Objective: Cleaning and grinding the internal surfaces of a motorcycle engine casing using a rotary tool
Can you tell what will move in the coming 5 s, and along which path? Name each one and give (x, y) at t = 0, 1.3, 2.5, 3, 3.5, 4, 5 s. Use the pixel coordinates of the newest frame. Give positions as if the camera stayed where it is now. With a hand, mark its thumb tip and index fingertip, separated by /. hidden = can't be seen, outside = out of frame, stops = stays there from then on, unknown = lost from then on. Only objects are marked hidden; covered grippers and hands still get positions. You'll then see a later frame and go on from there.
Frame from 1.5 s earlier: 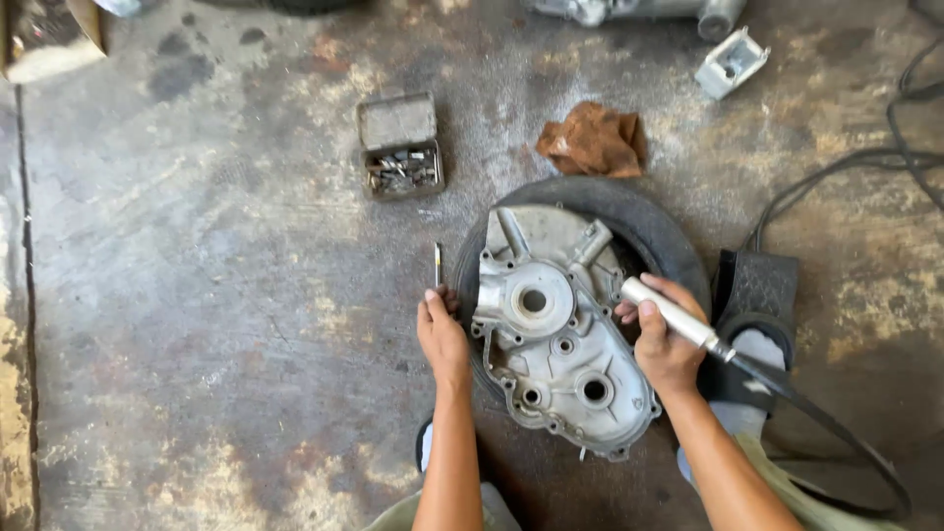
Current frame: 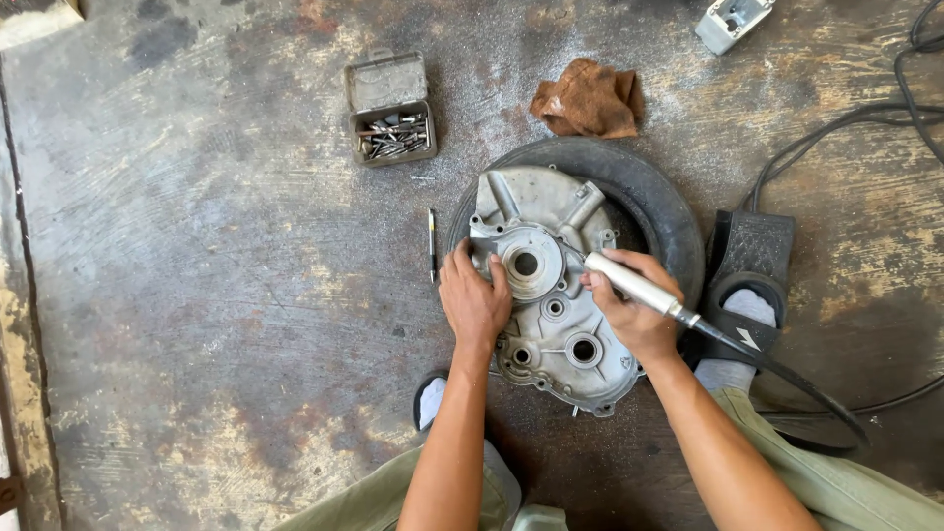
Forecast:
grey aluminium engine casing: (555, 289) (559, 299) (518, 243) (516, 252) (523, 246) (505, 251) (505, 251)
silver flex-shaft rotary tool handpiece: (633, 283) (661, 265) (643, 256) (650, 246) (660, 318) (686, 301) (654, 317)
left hand: (496, 262)/(469, 239) (519, 332)/(496, 350) (491, 185)/(490, 170) (499, 191)/(475, 188) (524, 169)/(504, 162) (492, 241)/(500, 256) (614, 301)/(623, 300)
right hand: (588, 271)/(600, 251) (634, 248)/(637, 227) (595, 243)/(610, 218) (596, 239)/(602, 212) (617, 309)/(609, 285) (637, 299)/(630, 271) (624, 308)/(629, 291)

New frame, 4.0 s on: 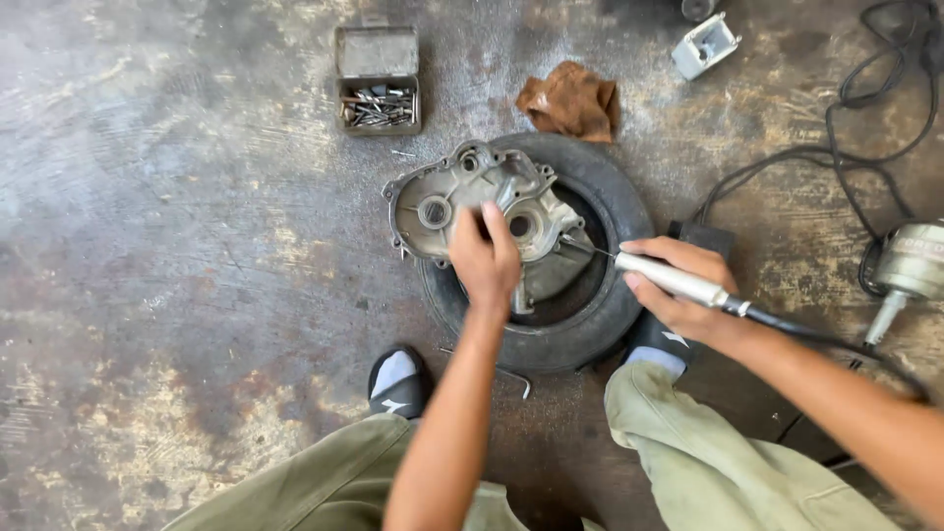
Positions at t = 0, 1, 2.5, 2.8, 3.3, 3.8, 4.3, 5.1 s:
silver flex-shaft rotary tool handpiece: (671, 279) (624, 295) stops
left hand: (492, 207)/(496, 223) (587, 279)/(595, 279) stops
right hand: (626, 275)/(623, 248) (601, 284)/(606, 270) stops

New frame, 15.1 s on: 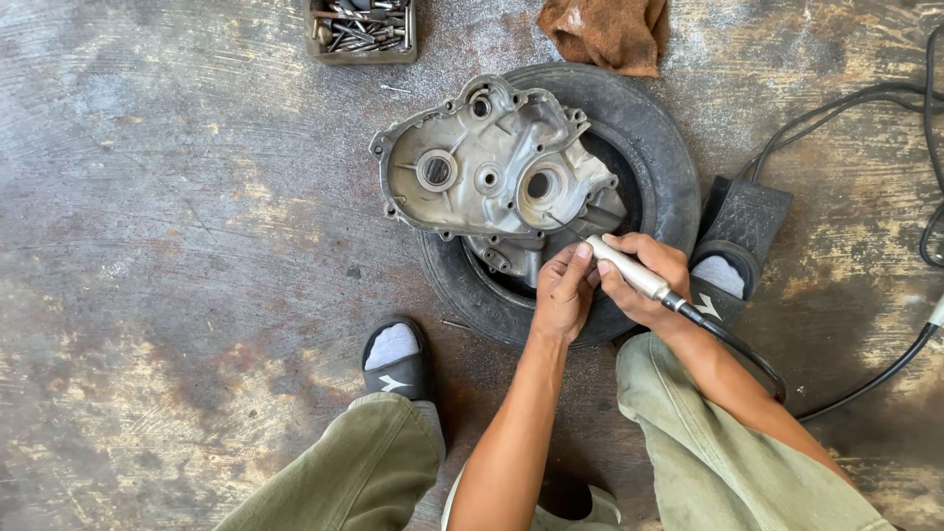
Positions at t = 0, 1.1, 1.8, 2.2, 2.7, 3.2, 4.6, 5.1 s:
silver flex-shaft rotary tool handpiece: (628, 267) (615, 258) (615, 257) (608, 251) (622, 259) (625, 259) (645, 237) (640, 243)
left hand: (586, 246)/(598, 247) (572, 240)/(584, 241) (572, 239)/(584, 240) (562, 236)/(575, 236) (579, 242)/(591, 244) (581, 243)/(595, 245) (598, 223)/(602, 238) (594, 227)/(599, 241)
right hand: (600, 259)/(612, 245) (591, 252)/(598, 237) (592, 252)/(603, 240) (589, 244)/(595, 232) (600, 256)/(609, 241) (603, 252)/(613, 240) (622, 230)/(621, 220) (616, 237)/(622, 223)

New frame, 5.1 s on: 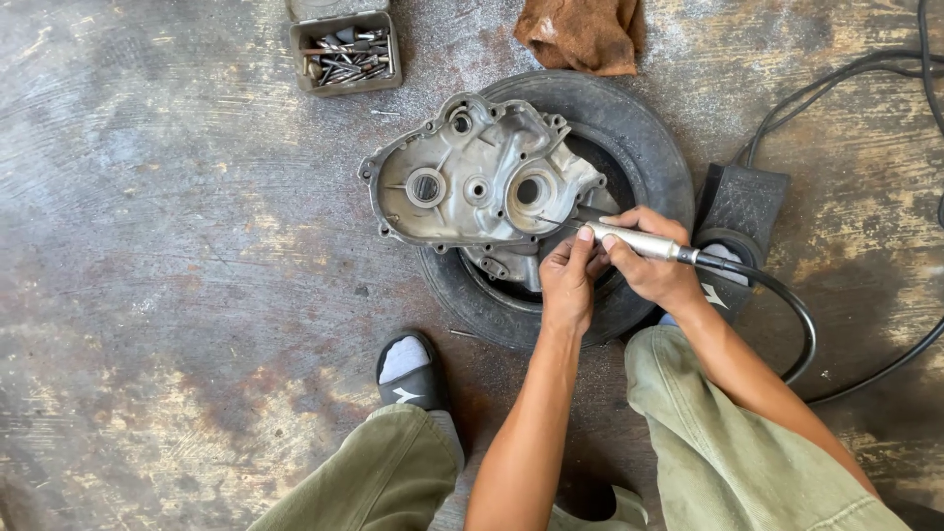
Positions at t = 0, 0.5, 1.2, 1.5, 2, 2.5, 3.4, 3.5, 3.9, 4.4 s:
silver flex-shaft rotary tool handpiece: (634, 242) (632, 241) (630, 243) (616, 243) (614, 245) (611, 246) (605, 231) (606, 231) (612, 222) (605, 222)
left hand: (586, 229)/(593, 243) (585, 229)/(593, 241) (585, 231)/(593, 243) (573, 228)/(580, 239) (569, 233)/(579, 237) (564, 231)/(574, 236) (559, 216)/(573, 222) (547, 225)/(561, 231) (464, 206)/(377, 229) (488, 212)/(399, 229)
right hand: (607, 239)/(613, 224) (602, 242)/(612, 229) (603, 243)/(610, 230) (590, 241)/(598, 228) (587, 243)/(596, 230) (583, 243)/(593, 232) (578, 229)/(588, 216) (582, 230)/(593, 219) (585, 219)/(592, 204) (579, 219)/(583, 207)

